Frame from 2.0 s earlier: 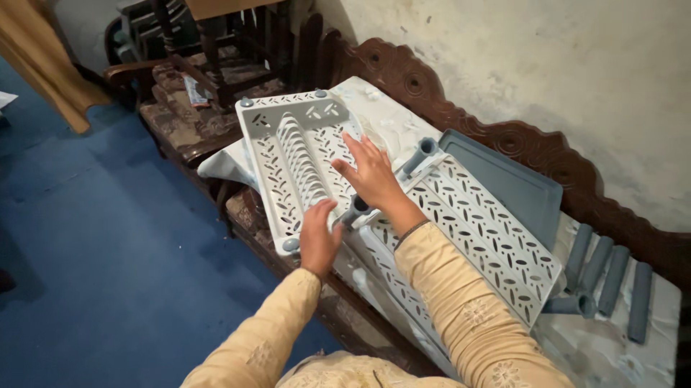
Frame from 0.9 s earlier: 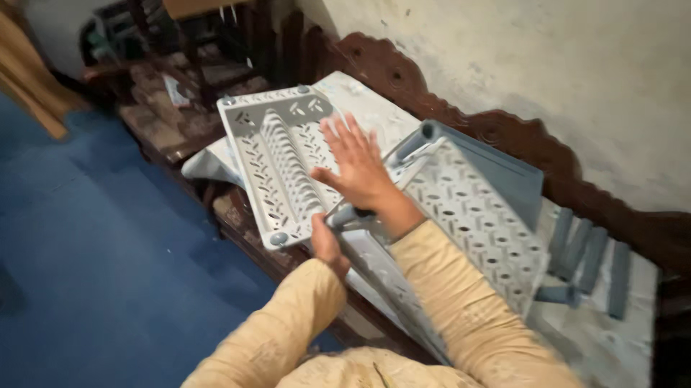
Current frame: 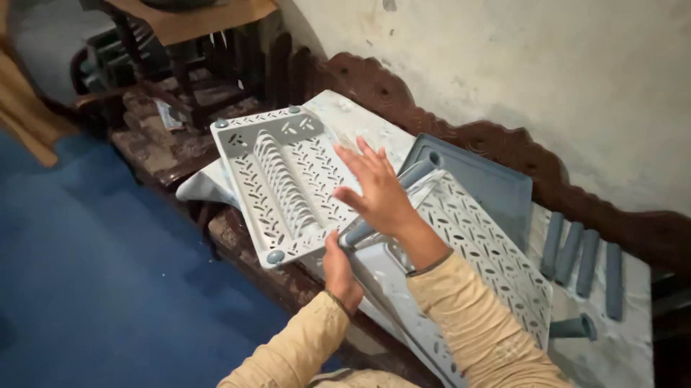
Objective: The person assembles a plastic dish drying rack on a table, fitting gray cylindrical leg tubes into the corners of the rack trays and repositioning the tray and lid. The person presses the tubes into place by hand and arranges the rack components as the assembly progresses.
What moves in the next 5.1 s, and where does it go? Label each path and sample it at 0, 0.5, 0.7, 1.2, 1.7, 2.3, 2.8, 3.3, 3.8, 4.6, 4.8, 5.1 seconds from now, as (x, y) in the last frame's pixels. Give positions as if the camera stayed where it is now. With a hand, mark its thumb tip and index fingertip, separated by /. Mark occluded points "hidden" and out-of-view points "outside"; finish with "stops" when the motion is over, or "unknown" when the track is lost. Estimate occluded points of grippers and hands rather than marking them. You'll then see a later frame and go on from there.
white perforated rack tray with gray legs: (459, 269) (477, 274) (512, 278) (568, 301) (553, 293) (501, 303) (524, 325) outside outside outside outside outside
left hand: (330, 229)/(348, 229) (406, 221)/(433, 216) (456, 218)/(474, 199) (545, 259)/(528, 198) (478, 305)/(473, 268) (375, 316)/(368, 297) (385, 345)/(391, 312) (506, 368)/(509, 333) (503, 349)/(499, 322) (491, 346)/(492, 324) (491, 344)/(491, 324) (489, 350)/(489, 330)
right hand: (339, 197)/(341, 149) (578, 114)/(498, 89) (614, 121)/(586, 90) (668, 200)/(670, 165) (520, 244)/(526, 205) (374, 301)/(372, 281) (398, 329)/(394, 304) (526, 351)/(525, 331) (502, 320)/(517, 294) (469, 287)/(491, 244) (511, 263)/(543, 205) (463, 289)/(483, 249)

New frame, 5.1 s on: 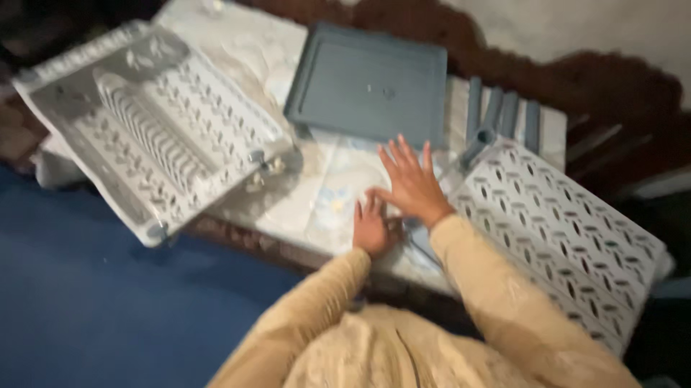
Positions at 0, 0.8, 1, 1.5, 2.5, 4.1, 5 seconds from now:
white perforated rack tray with gray legs: (545, 242) (547, 245) (546, 247) (527, 239) (679, 291) outside (377, 19)
left hand: (406, 237)/(405, 219) (405, 232)/(405, 215) (406, 230)/(406, 215) (418, 208)/(421, 206) (524, 262)/(536, 225) (363, 49)/outside (330, 81)/(338, 76)
right hand: (364, 192)/(379, 145) (374, 196)/(389, 157) (393, 170)/(405, 149) (441, 211)/(453, 166) outside outside (462, 120)/(464, 99)

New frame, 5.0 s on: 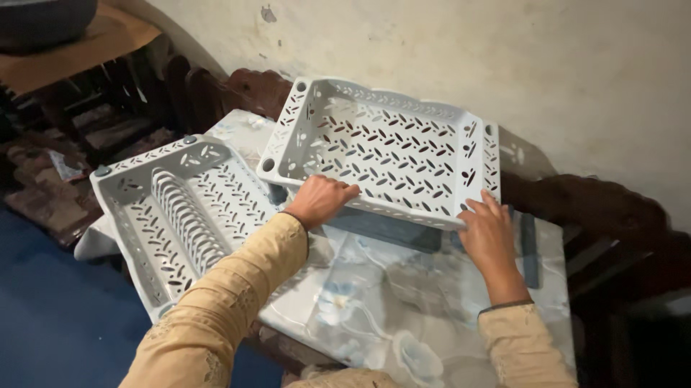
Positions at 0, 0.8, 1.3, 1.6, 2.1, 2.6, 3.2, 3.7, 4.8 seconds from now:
white perforated rack tray with gray legs: (383, 151) (372, 90) (363, 105) (382, 102) (375, 121) (366, 134) (363, 145) (361, 143) (343, 139)
right hand: (456, 232)/(457, 215) (485, 126)/(474, 118) (405, 195)/(409, 183) (406, 194)/(402, 190) (393, 193)/(385, 202) (391, 198)/(376, 209) (394, 226)/(369, 250) (473, 241)/(481, 245) (383, 270)/(392, 248)

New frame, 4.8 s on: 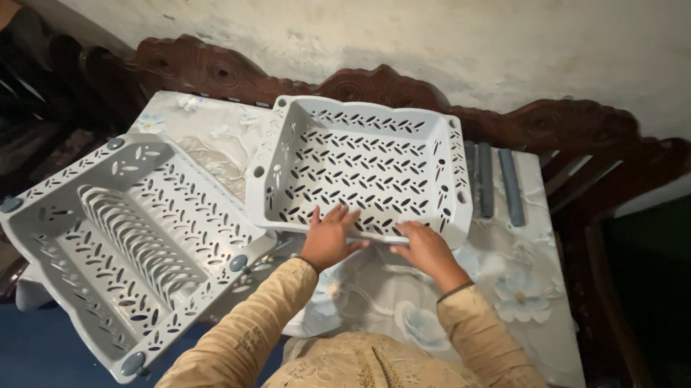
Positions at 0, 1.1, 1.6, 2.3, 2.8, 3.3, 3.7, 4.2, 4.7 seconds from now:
gray cylindrical tube: (511, 188) (511, 188) (511, 188) (511, 188) (511, 188) (511, 188) (511, 188) (491, 183) (490, 181)
left hand: (363, 241)/(356, 210) (399, 202)/(405, 173) (347, 166)/(355, 153) (438, 258)/(441, 202) (429, 214)/(432, 199) (470, 273)/(468, 226) (438, 283)/(430, 231) (429, 278)/(422, 248) (426, 263)/(419, 260)
right hand: (393, 244)/(396, 223) (421, 175)/(403, 164) (379, 208)/(358, 185) (429, 206)/(419, 190) (449, 247)/(463, 208) (430, 241)/(427, 222) (466, 200)/(466, 193) (455, 204)/(470, 190) (457, 198)/(473, 197)

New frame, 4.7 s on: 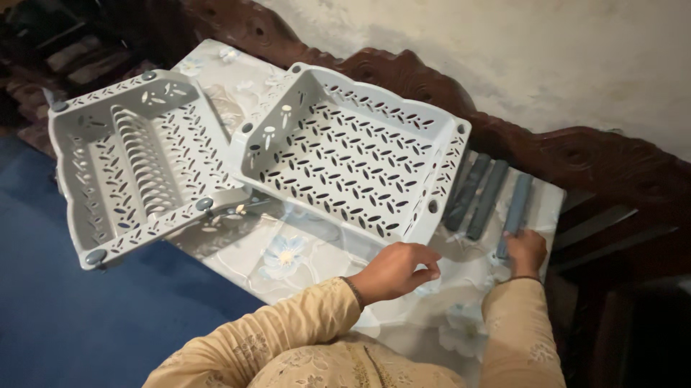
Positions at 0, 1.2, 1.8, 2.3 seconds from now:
gray cylindrical tube: (514, 216) (505, 138) (305, 124) (413, 149)
left hand: (437, 277)/(431, 273) (417, 236)/(423, 217) (360, 235)/(360, 213) (348, 177)/(337, 160)
right hand: (502, 223)/(521, 227) (539, 173)/(526, 192) (419, 185)/(423, 186) (458, 203)/(478, 201)

